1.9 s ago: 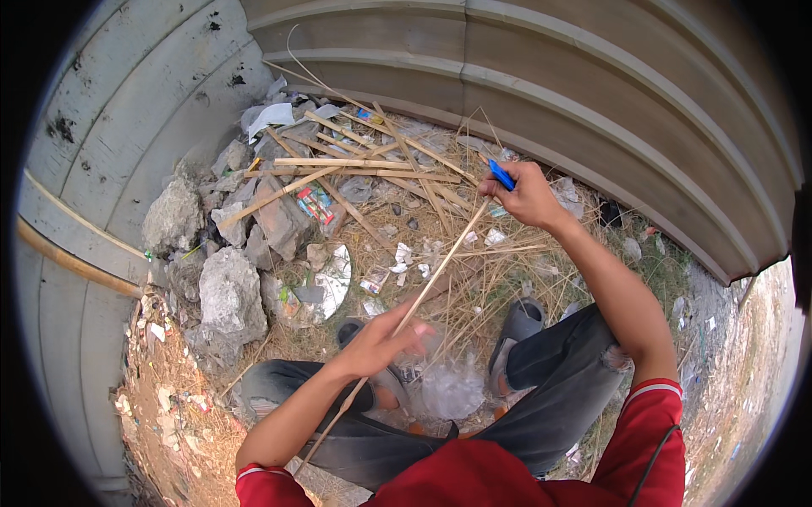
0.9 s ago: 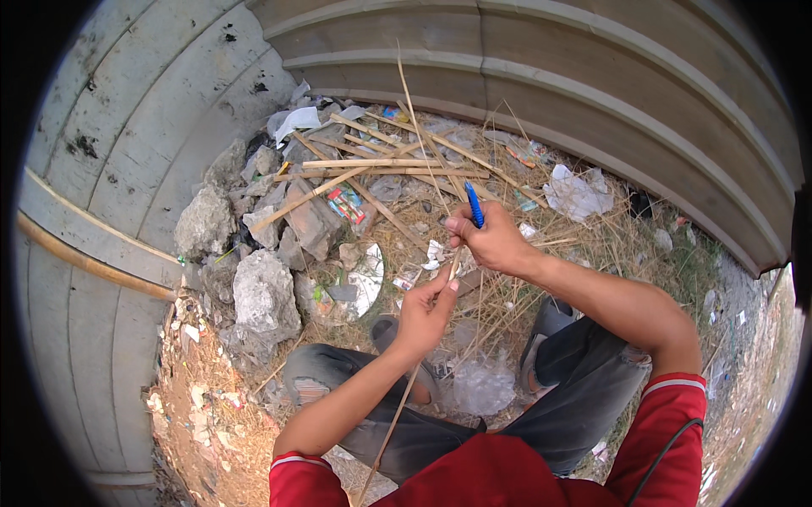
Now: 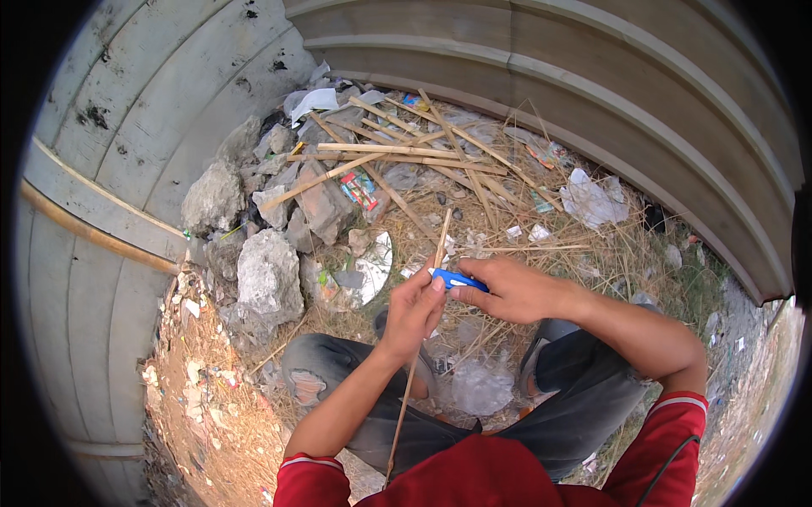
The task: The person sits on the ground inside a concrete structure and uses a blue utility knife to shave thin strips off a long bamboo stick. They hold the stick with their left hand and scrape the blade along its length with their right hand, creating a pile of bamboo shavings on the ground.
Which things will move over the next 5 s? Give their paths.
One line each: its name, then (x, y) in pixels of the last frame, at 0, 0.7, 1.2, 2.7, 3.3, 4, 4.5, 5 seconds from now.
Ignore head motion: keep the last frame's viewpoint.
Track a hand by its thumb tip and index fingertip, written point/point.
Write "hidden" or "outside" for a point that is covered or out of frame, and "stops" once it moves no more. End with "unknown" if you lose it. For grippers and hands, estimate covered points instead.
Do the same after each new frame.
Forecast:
blue utility knife: (464, 283) (489, 304) (479, 303) (476, 289) (471, 286) (474, 289) (467, 289) (472, 278)
left hand: (436, 280)/(445, 256) (460, 296)/(451, 252) (447, 290)/(445, 264) (454, 291)/(451, 258) (456, 293)/(457, 268) (462, 296)/(462, 267) (449, 282)/(450, 264) (434, 279)/(444, 253)
right hand: (456, 291)/(466, 281) (467, 305)/(479, 318) (456, 299)/(464, 315) (461, 297)/(472, 309) (472, 304)/(476, 312) (475, 305)/(479, 313) (449, 290)/(450, 302) (461, 294)/(463, 290)

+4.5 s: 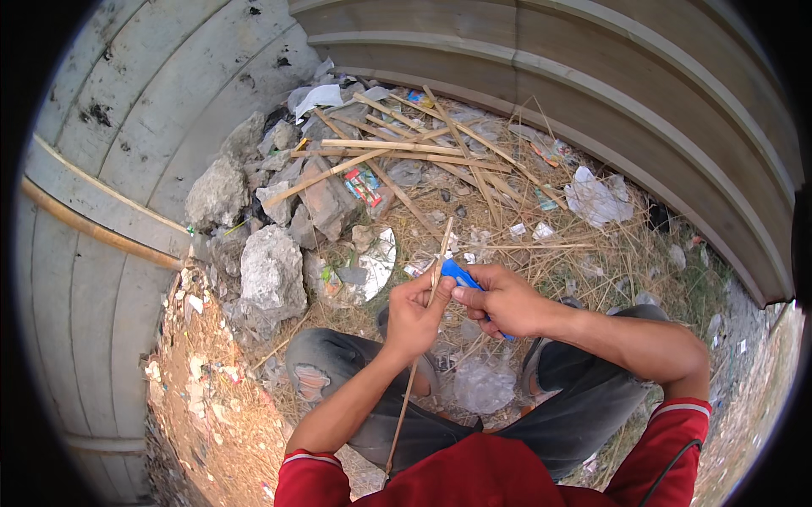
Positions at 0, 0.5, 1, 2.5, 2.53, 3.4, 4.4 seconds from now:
left hand: (451, 279)/(453, 262) (436, 277)/(447, 251) (466, 295)/(463, 255) (466, 297)/(458, 261) (466, 297)/(458, 262) (455, 286)/(447, 254) (463, 292)/(460, 268)
right hand: (451, 288)/(453, 300) (463, 292)/(466, 287) (474, 309)/(484, 310) (470, 306)/(484, 313) (469, 307)/(483, 313) (462, 302)/(466, 296) (466, 311)/(466, 309)

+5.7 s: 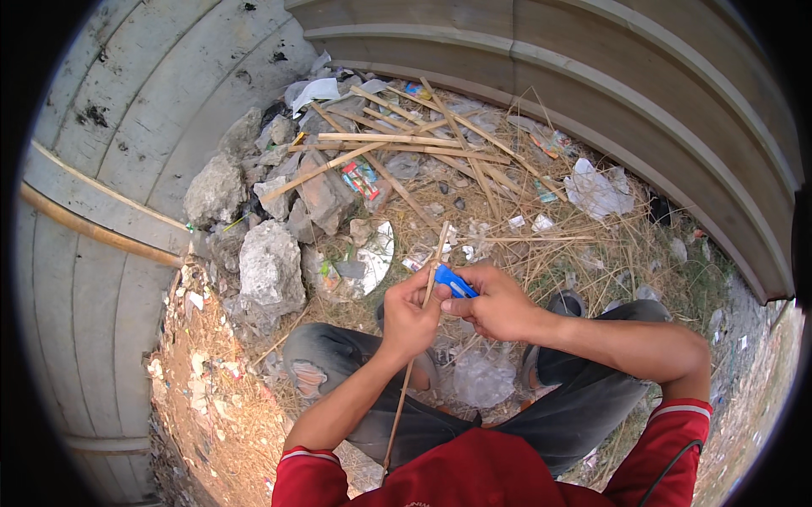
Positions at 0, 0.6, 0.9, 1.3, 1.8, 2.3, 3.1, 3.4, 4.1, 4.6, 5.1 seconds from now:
blue utility knife: (458, 285) (467, 285) (472, 284) (466, 284) (457, 280) (465, 273) (473, 257) (458, 283) (467, 283) (457, 280) (457, 279)
left hand: (450, 284)/(447, 264) (452, 285)/(446, 255) (459, 287)/(452, 258) (451, 281)/(445, 261) (443, 274)/(439, 260) (447, 279)/(449, 260) (422, 268)/(421, 239) (418, 265)/(435, 243) (452, 285)/(455, 259) (445, 282)/(447, 275) (440, 272)/(446, 262)
right hand: (443, 301)/(442, 295) (467, 302)/(470, 301) (469, 306)/(472, 306) (455, 301)/(451, 297) (445, 296)/(449, 284) (457, 293)/(461, 297) (460, 273)/(472, 270) (455, 299)/(460, 293) (461, 303)/(469, 309) (450, 296)/(457, 284) (445, 294)/(450, 285)

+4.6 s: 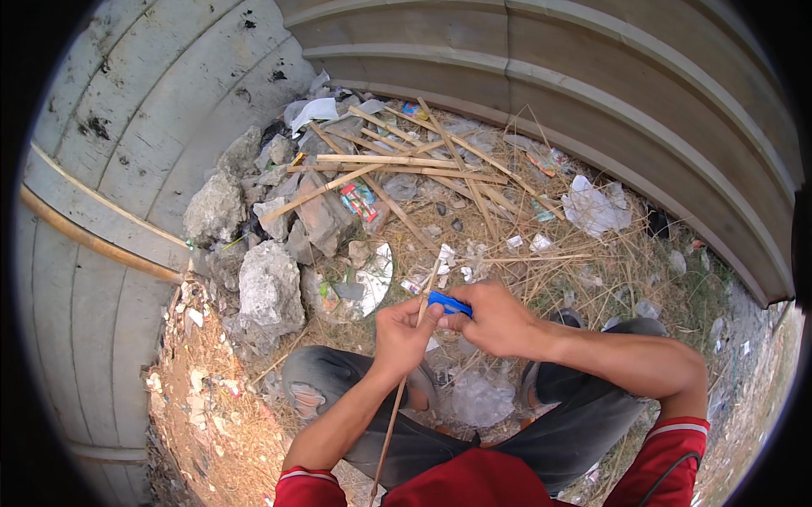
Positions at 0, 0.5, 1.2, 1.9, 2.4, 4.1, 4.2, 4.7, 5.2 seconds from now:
long bamboo stick: (403, 379) (406, 380) (414, 378) (407, 376) (406, 381) (431, 394) (430, 391) (428, 382) (411, 378)
blue utility knife: (453, 305) (453, 304) (495, 324) (491, 313) (446, 296) (467, 236) (473, 221) (486, 222) (471, 238)
left hand: (441, 307)/(444, 300) (436, 298)/(442, 287) (459, 310)/(461, 278) (446, 300)/(459, 293) (442, 304)/(442, 327) (447, 309)/(469, 323) (449, 300)/(467, 320) (452, 293)/(465, 307) (435, 281)/(448, 263)
right hand: (446, 321)/(453, 309) (441, 320)/(446, 310) (464, 313)/(465, 330) (460, 303)/(471, 323) (443, 308)/(458, 326) (453, 258)/(461, 270) (457, 248)/(462, 258) (451, 232)/(456, 242) (451, 248)/(466, 243)

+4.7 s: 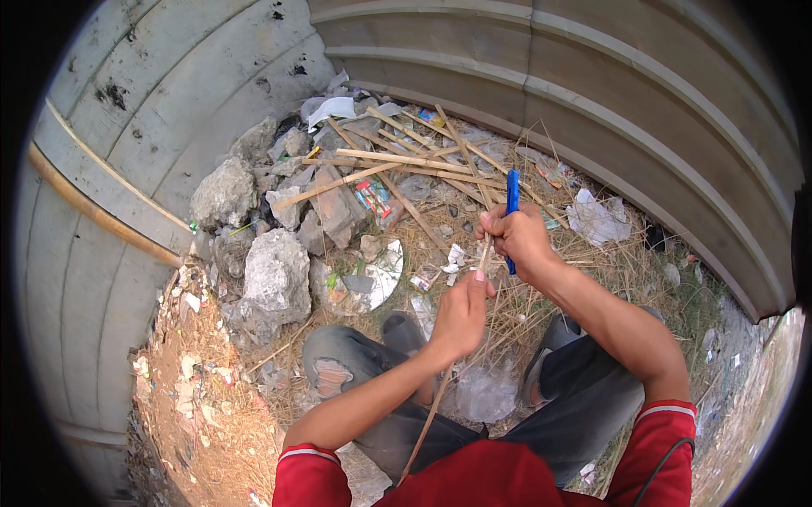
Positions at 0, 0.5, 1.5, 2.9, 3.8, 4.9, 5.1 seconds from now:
blue utility knife: (513, 213) (502, 223) (511, 292) (494, 244) (514, 292) (466, 268) (492, 228)
left hand: (479, 276)/(487, 293) (465, 262)/(474, 249) (479, 276)/(487, 260) (458, 262)/(477, 268) (481, 285)/(480, 265) (460, 277)/(468, 298) (459, 270)/(472, 302)
right hand: (481, 220)/(484, 230) (486, 230)/(497, 228) (499, 287)/(496, 300) (487, 241)/(479, 253) (496, 286)/(497, 301) (463, 276)/(466, 267) (479, 245)/(486, 232)

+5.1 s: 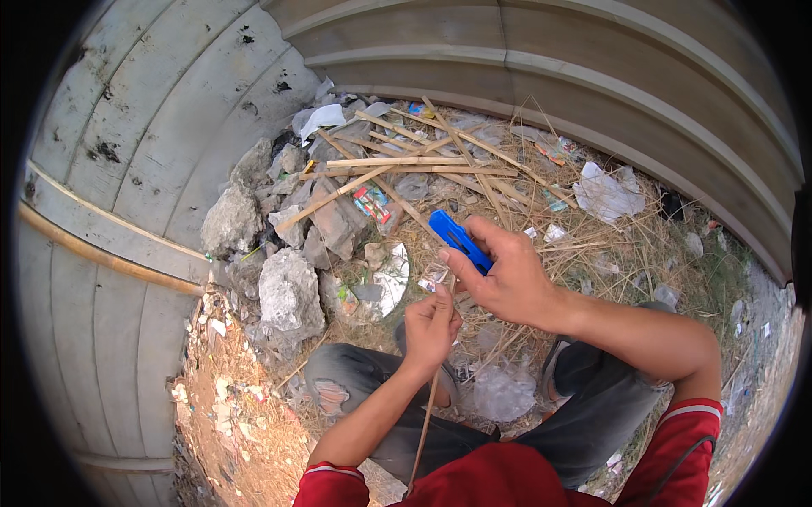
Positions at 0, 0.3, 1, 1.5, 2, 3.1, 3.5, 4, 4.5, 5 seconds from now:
long bamboo stick: (435, 378) (431, 369) (429, 378) (424, 375) (424, 377) (437, 346) (451, 357) (428, 343) (440, 361) (429, 347)
blue utility knife: (462, 242) (473, 251) (527, 162) (471, 302) (469, 282) (491, 243) (521, 181) (487, 274) (562, 142) (471, 287)
left hand: (440, 286)/(459, 315) (436, 286)/(462, 287) (443, 294)/(467, 284) (433, 289)/(453, 271) (452, 285)/(465, 282) (456, 303)/(458, 273) (466, 324)/(466, 292) (439, 314)/(452, 286) (453, 338)/(462, 308) (447, 311)/(446, 283)
right hand: (448, 264)/(457, 246) (469, 282)/(471, 247) (496, 197)/(508, 192) (464, 312)/(478, 312) (467, 283)/(484, 287) (475, 260)/(504, 266) (512, 199)/(543, 212) (471, 285)/(496, 283) (538, 156)/(565, 188) (461, 297)/(498, 294)

